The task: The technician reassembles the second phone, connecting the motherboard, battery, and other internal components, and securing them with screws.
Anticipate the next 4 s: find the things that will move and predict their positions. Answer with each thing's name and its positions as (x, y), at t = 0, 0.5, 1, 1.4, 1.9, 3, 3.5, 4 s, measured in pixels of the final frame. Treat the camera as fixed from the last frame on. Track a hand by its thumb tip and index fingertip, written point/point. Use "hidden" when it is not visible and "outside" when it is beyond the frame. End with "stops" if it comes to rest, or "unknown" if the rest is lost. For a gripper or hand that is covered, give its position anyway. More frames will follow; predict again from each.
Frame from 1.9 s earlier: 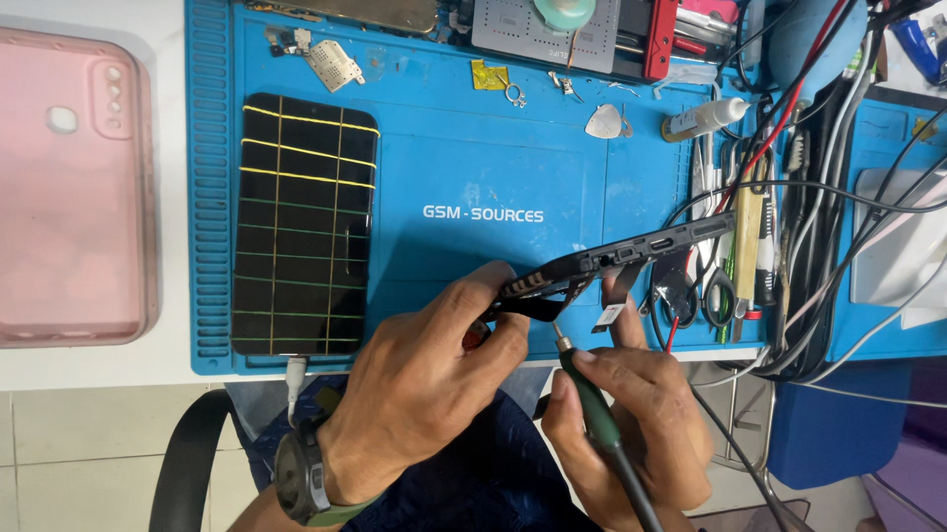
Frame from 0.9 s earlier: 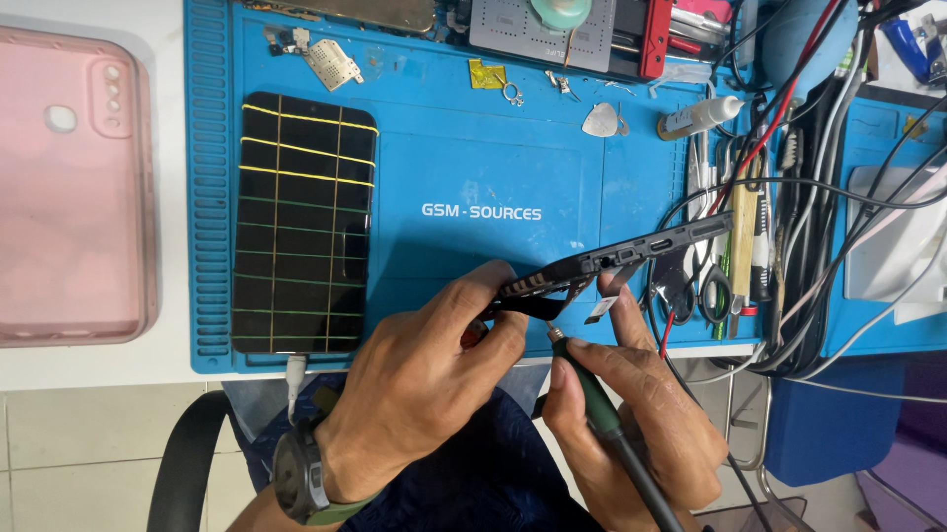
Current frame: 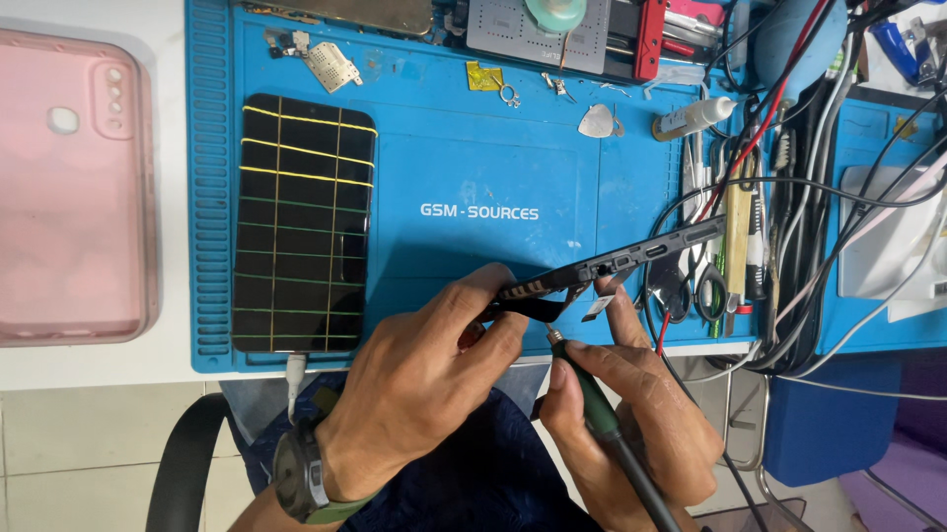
left hand: (512, 334)/(515, 300) (511, 334)/(515, 305) (507, 325)/(521, 306) (514, 324)/(517, 311) (511, 321)/(516, 311) (505, 318)/(517, 314) stops

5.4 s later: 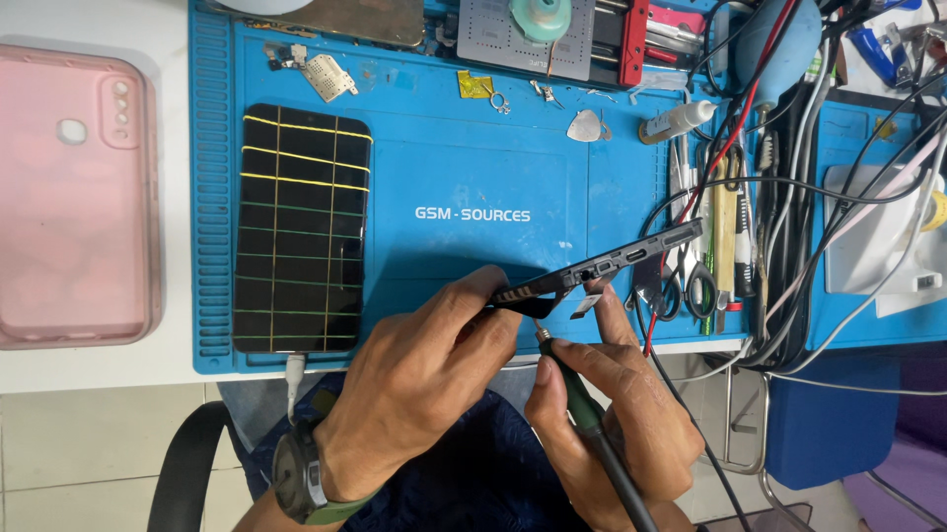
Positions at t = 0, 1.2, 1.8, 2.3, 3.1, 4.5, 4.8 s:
opened black phone with loose flex cables: (589, 266) (588, 264) (588, 264) (587, 264) (581, 259) (587, 241) (587, 243)
green-handled soldering iron: (587, 423) (587, 423) (589, 423) (586, 421) (698, 458) (614, 418) (609, 416)
left hand: (493, 316)/(505, 314) (494, 314)/(502, 318) (495, 316)/(506, 312) (492, 313)/(505, 314) (501, 312)/(511, 297) stops
right hand: (550, 361)/(561, 346) (548, 359)/(560, 345) (551, 361)/(561, 346) (547, 358)/(558, 343) (684, 425)/(682, 405) (559, 358)/(571, 340) (554, 352)/(569, 336)

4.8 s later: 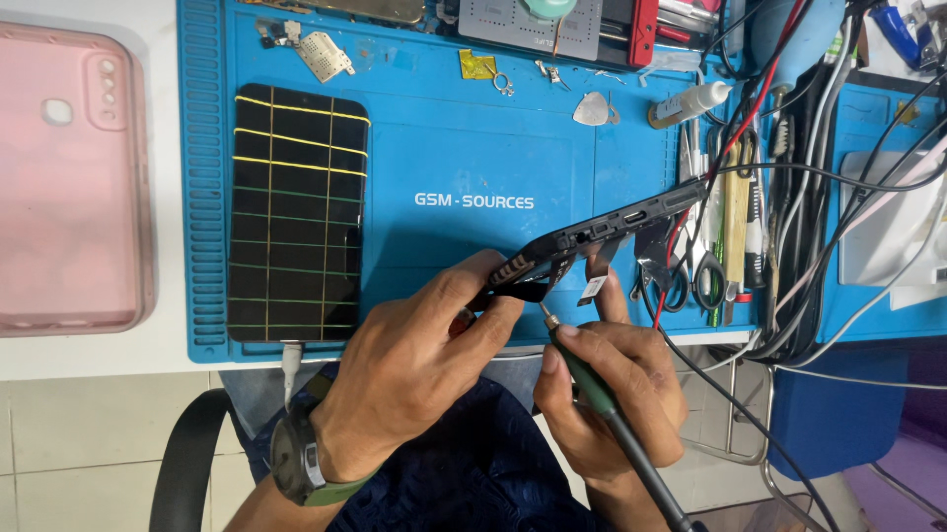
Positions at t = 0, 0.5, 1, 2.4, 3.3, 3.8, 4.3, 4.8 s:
green-handled soldering iron: (610, 412) (605, 412) (600, 412) (589, 413) stops

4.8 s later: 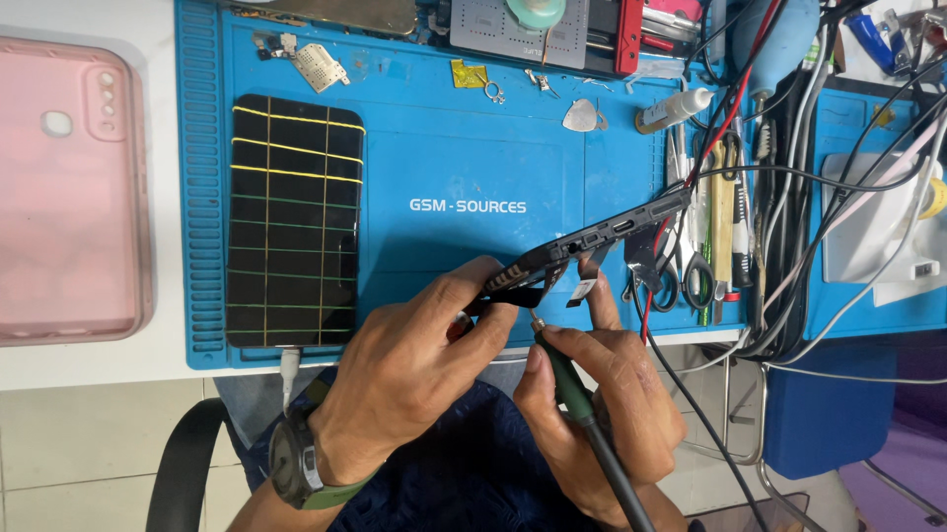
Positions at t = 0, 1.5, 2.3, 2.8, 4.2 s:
green-handled soldering iron: (583, 415) (648, 404) (660, 402) (660, 403) (674, 409)
left hand: (488, 312)/(503, 303) (487, 310)/(506, 299) (487, 310)/(515, 287) stops
right hand: (539, 347)/(554, 336) (586, 344)/(593, 326) (568, 322)/(578, 309) (569, 320)/(576, 309) (598, 328)/(597, 323)

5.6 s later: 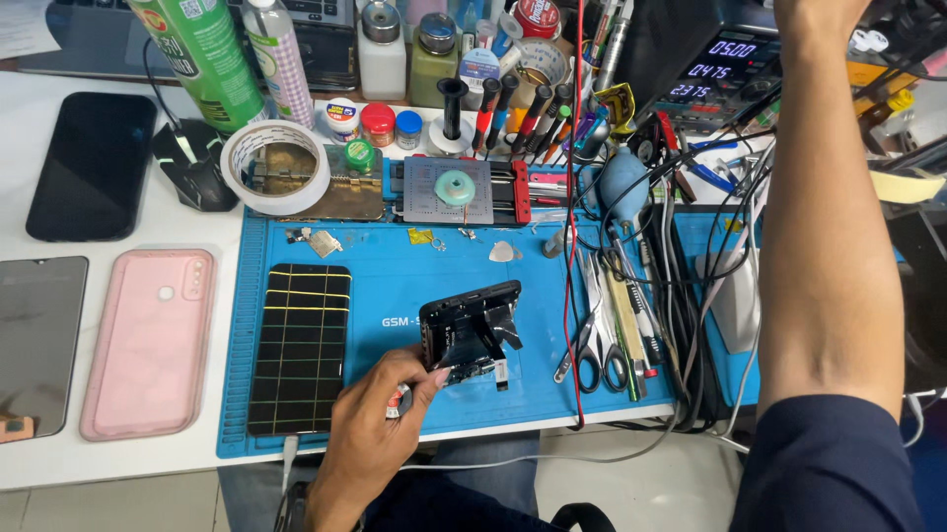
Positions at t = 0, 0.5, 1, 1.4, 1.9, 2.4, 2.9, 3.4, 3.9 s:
opened black phone with loose flex cables: (468, 330) (474, 330) (495, 336) (477, 324) (481, 325) (477, 327) (480, 326) stops
left hand: (441, 385)/(427, 383) (441, 385)/(436, 384) (454, 386)/(448, 382) (461, 392)/(456, 389) (461, 388)/(462, 393) (462, 388)/(458, 396) (462, 388)/(456, 394) (462, 391)/(456, 398) (461, 392)/(455, 387)

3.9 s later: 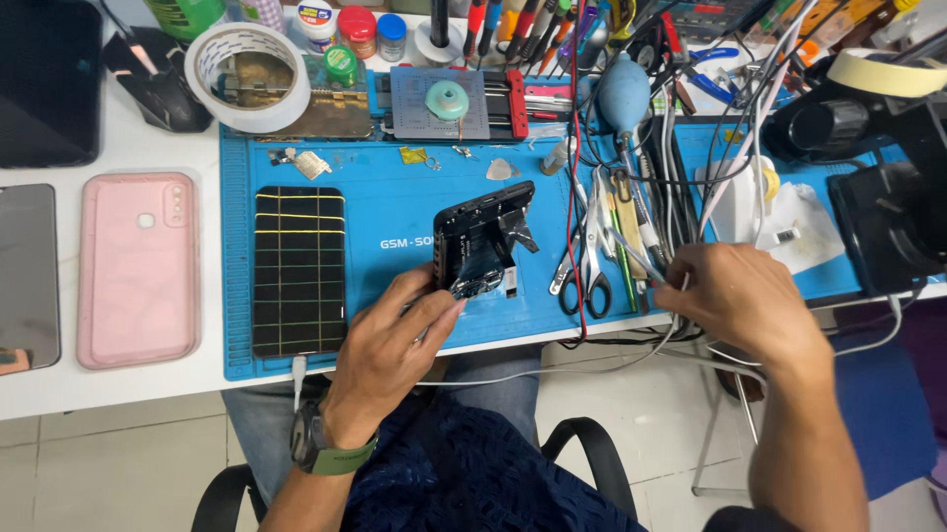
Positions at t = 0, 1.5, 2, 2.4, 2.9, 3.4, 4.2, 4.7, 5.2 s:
opened black phone with loose flex cables: (479, 239) (491, 245) (494, 249) (493, 250) (494, 255) (495, 257) (490, 256) (490, 254) (495, 261)
slim silver precision knife: (656, 275) (541, 359) stops
left hand: (458, 304)/(452, 299) (456, 308)/(456, 298) (461, 313)/(455, 303) (451, 310)/(453, 300) (443, 313)/(455, 304) (438, 316)/(451, 303) (448, 318)/(455, 310) (448, 317)/(457, 312) (459, 323)/(464, 319)
right hand: (667, 296)/(681, 297) (493, 323)/(492, 312) (492, 322)/(491, 312) (493, 321)/(491, 314) stops

